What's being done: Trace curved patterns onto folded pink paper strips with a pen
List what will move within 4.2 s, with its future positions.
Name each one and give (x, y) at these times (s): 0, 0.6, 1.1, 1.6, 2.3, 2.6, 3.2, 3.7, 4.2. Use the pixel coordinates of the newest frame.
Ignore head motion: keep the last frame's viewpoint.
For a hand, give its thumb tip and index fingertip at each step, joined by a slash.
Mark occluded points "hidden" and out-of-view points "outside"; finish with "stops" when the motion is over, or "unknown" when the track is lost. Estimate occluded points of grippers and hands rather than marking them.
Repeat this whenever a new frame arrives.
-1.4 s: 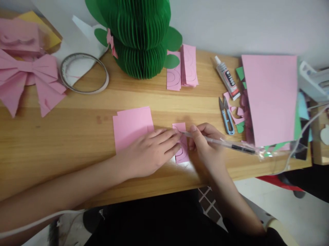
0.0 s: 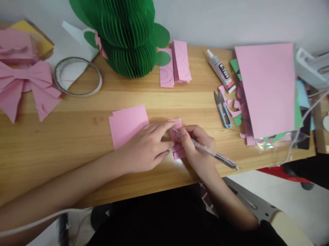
clear ballpoint pen: (207, 150) (205, 146) (212, 151) (212, 152) (210, 149) (210, 149) (212, 148) (218, 171) (204, 183)
right hand: (180, 130)/(177, 133) (175, 130)/(175, 132) (181, 133)/(183, 139) (182, 135)/(183, 142) (180, 136)/(178, 141) (179, 136)/(178, 140) (183, 134)/(182, 140) (195, 147)/(189, 141) (186, 162)/(182, 147)

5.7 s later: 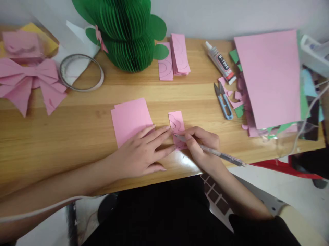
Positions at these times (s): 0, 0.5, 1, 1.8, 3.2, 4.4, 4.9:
clear ballpoint pen: (208, 150) (208, 149) (217, 151) (220, 156) (214, 149) (209, 162) (213, 154)
left hand: (167, 168)/(174, 147) (167, 168)/(174, 147) (167, 168)/(174, 147) (167, 169)/(174, 147) (167, 169)/(175, 147) (168, 170)/(174, 147) (178, 170)/(171, 151)
right hand: (186, 134)/(179, 139) (185, 133)/(178, 138) (193, 134)/(187, 139) (193, 139)/(187, 146) (188, 140)/(183, 148) (185, 145)/(181, 135) (191, 136)/(183, 133)

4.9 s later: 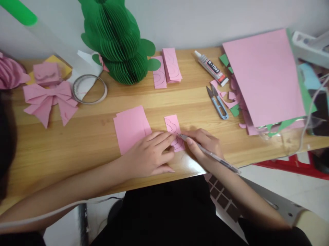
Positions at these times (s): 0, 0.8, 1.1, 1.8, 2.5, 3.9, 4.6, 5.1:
clear ballpoint pen: (208, 153) (210, 134) (210, 133) (217, 144) (218, 154) (217, 162) (217, 170) (217, 172)
left hand: (176, 171)/(169, 153) (175, 173)/(176, 148) stops
right hand: (186, 137)/(179, 135) (182, 126)/(181, 135) (181, 126)/(182, 135) (187, 132)/(188, 140) (189, 138)/(188, 143) (189, 142)/(188, 147) (189, 145)/(187, 149) (189, 149)/(188, 153)

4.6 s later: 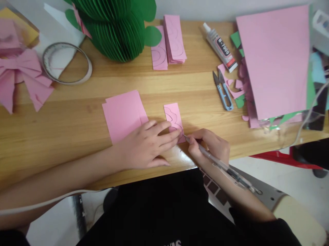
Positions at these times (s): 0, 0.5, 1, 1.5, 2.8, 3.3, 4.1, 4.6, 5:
clear ballpoint pen: (220, 164) (220, 166) (220, 166) (221, 163) (221, 162) (219, 165) (219, 164) (215, 164) (213, 162)
right hand: (190, 138)/(188, 142) (190, 141)/(189, 146) (190, 141)/(188, 146) (191, 138)/(188, 141) (192, 138)/(188, 144) (188, 141)/(184, 146) (186, 142)/(183, 146) (181, 144)/(178, 148) (179, 144)/(178, 147)

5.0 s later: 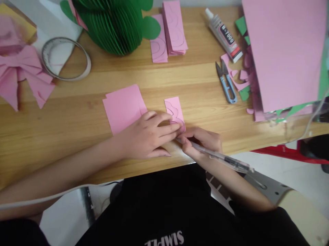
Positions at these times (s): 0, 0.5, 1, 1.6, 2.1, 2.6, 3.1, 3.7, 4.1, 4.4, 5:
clear ballpoint pen: (215, 155) (227, 161) (222, 169) (189, 101) (187, 100) (189, 107) outside (220, 64) (165, 123) (167, 116) (144, 124)
folded pink paper strip: (175, 116) (175, 116) (175, 116) (175, 116) (175, 116) (173, 120) (179, 29) (177, 27) stops
curvy pink paper template: (175, 118) (175, 118) (158, 124) (161, 125) (162, 126) (162, 126) (159, 130) (158, 124) (155, 130) (159, 125) (167, 144)
left hand: (174, 152)/(180, 134) (172, 150)/(181, 130) (157, 159)/(162, 139) (170, 134)/(163, 105) (170, 134)/(164, 104) (171, 134)/(166, 105) (165, 117)/(158, 92) (141, 131)/(137, 112) (135, 131)/(135, 121) (138, 132)/(134, 122) (126, 127)/(127, 116)
right hand: (181, 139)/(179, 141) (209, 144)/(189, 133) (207, 156)/(188, 137) (179, 100)/(172, 89) (177, 99)/(168, 89) (176, 107)/(175, 91) outside (199, 42)/(191, 42) (150, 126)/(147, 111) (161, 110)/(153, 102) (136, 122)/(131, 110)

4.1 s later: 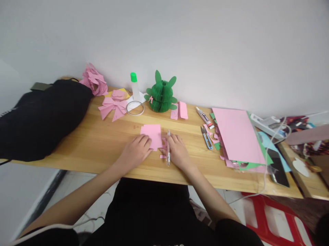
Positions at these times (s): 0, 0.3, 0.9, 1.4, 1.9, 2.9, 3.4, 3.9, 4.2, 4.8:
clear ballpoint pen: (169, 148) (171, 145) (157, 145) (164, 146) (159, 140) (188, 169) (213, 176) (222, 183) (223, 187) (225, 185)
curvy pink paper template: (163, 148) (167, 145) (176, 138) stops
pink paper square: (151, 136) (151, 136) (150, 135) (150, 138) (149, 137) (176, 153) (176, 161) (179, 175) (179, 178) (181, 182)
left hand: (151, 147)/(152, 142) (152, 149)/(151, 142) (148, 142)/(149, 138) (149, 147)/(148, 138) (149, 145)/(149, 138) (179, 156)/(179, 154) (185, 158)/(183, 155) (177, 157)/(180, 156) (177, 158)/(178, 159) (177, 157)/(176, 160)
right hand: (160, 148)/(160, 138) (168, 140)/(165, 136) (153, 142)/(154, 135) (154, 144)/(159, 134) (151, 139)/(156, 133) (173, 151)/(186, 148) (185, 149)/(201, 148) (188, 155)/(207, 153) (189, 156)/(210, 154) (190, 154)/(209, 153)

